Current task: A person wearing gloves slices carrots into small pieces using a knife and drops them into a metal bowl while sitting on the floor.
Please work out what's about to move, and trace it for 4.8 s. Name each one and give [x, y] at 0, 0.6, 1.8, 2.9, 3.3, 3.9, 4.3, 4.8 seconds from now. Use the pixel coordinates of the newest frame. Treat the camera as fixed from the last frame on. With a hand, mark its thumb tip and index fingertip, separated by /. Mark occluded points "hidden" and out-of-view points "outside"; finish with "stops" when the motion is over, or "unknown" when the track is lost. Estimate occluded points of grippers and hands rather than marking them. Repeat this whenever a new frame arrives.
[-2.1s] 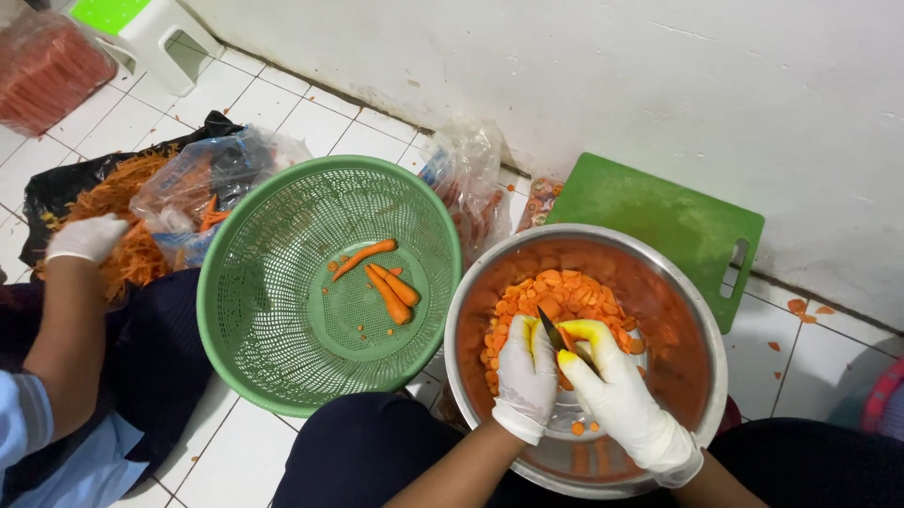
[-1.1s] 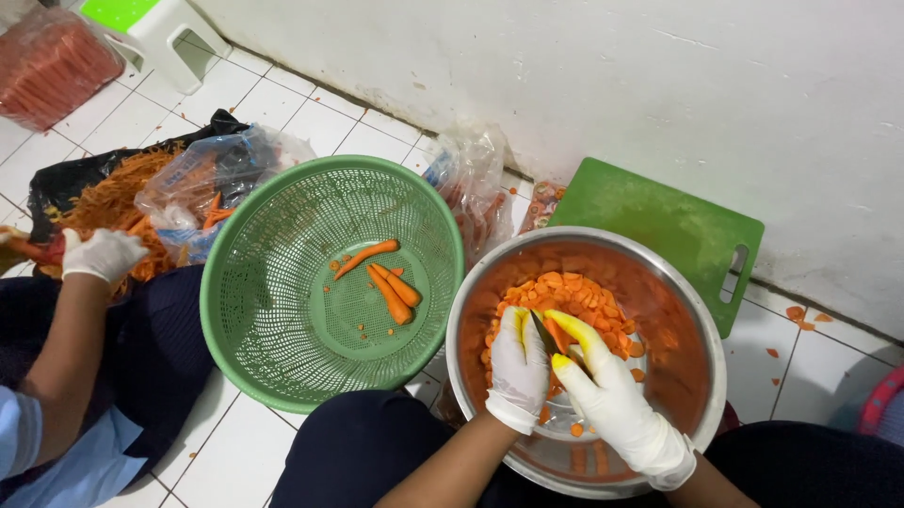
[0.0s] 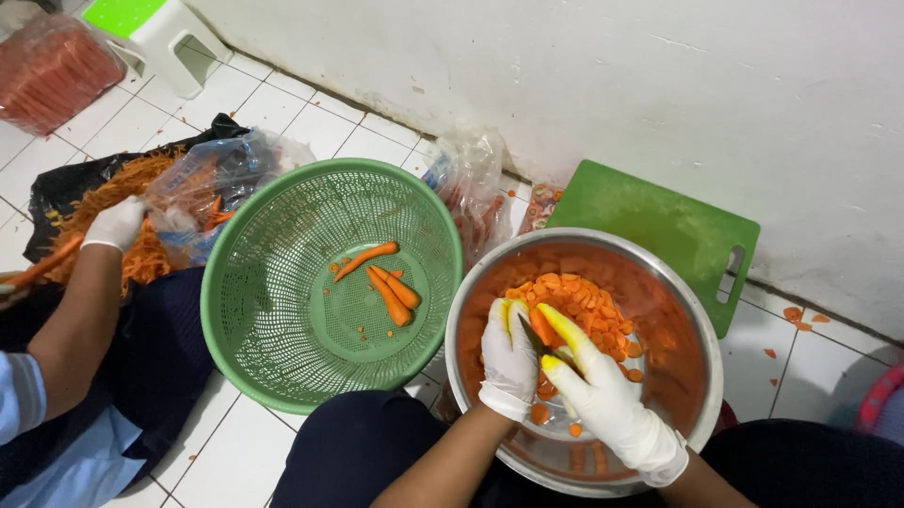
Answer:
dark-bladed kitchen knife: [548, 353] [553, 339] [560, 351] [608, 340] [573, 358] [562, 356] [564, 356] [562, 342]
peeled carrot piece: [540, 325] [550, 324] [521, 334] [527, 322] [537, 331] [543, 322] [554, 331] [555, 327]
left hand: [519, 311]/[525, 308] [536, 328]/[536, 315] [531, 311]/[534, 327] [531, 333]/[536, 307] [530, 325]/[526, 323] [531, 329]/[531, 313] [539, 337]/[541, 326] [546, 336]/[545, 320]
right hand: [553, 371]/[546, 317] [553, 353]/[554, 331] [597, 318]/[595, 296] [603, 346]/[579, 328] [568, 353]/[548, 311] [556, 368]/[555, 308] [563, 372]/[554, 318] [563, 359]/[555, 313]

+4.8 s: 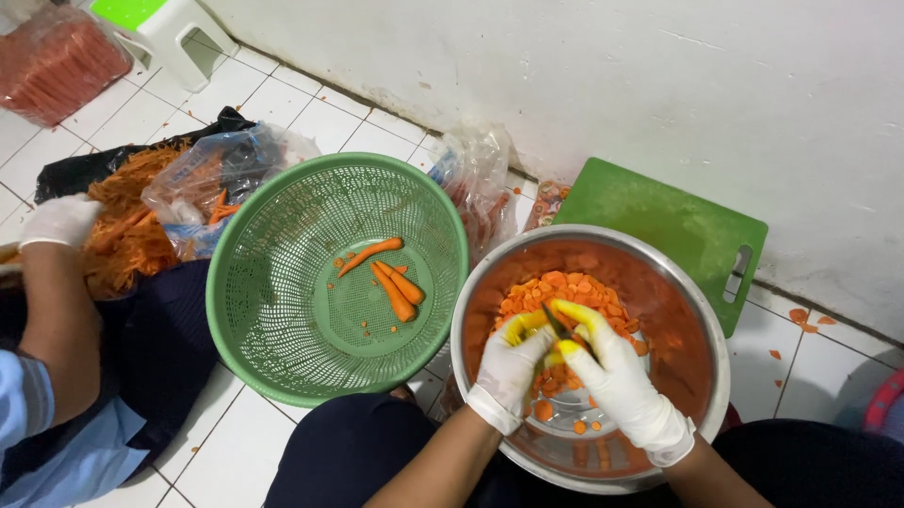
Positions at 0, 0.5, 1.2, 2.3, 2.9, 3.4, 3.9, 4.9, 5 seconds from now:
left hand: [551, 332]/[551, 317] [537, 324]/[538, 312] [545, 326]/[542, 311] [553, 338]/[556, 326] [555, 344]/[568, 328] [560, 333]/[564, 326] [544, 328]/[549, 303] [545, 332]/[551, 315] [546, 330]/[550, 318]
right hand: [569, 355]/[561, 309] [566, 371]/[557, 303] [565, 371]/[561, 300] [568, 364]/[565, 325] [574, 356]/[569, 323] [587, 352]/[567, 310] [580, 368]/[566, 301] [582, 368]/[561, 312] [579, 360]/[564, 313]

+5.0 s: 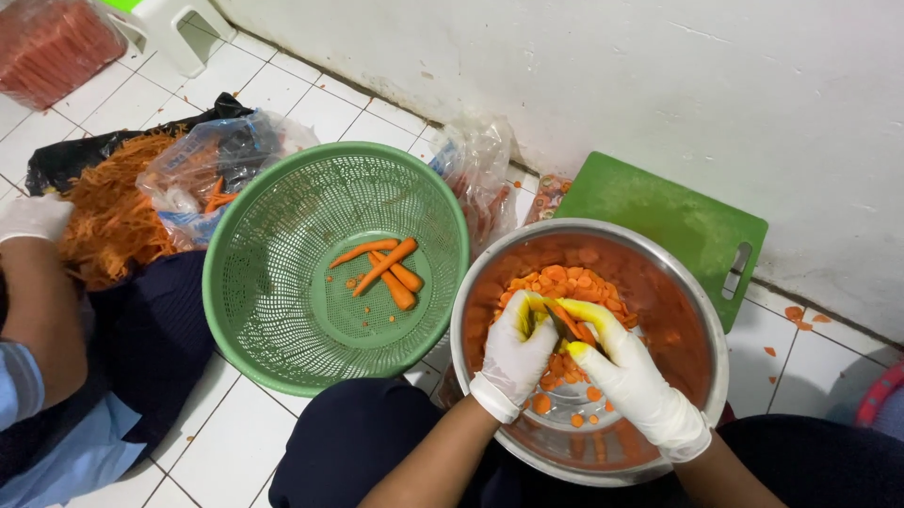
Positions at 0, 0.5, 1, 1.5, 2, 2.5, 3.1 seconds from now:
left hand: [547, 326]/[551, 315] [555, 333]/[562, 324] [558, 335]/[560, 325] [568, 347]/[569, 317] [542, 316]/[543, 299] [540, 313]/[548, 307] [549, 324]/[559, 305]

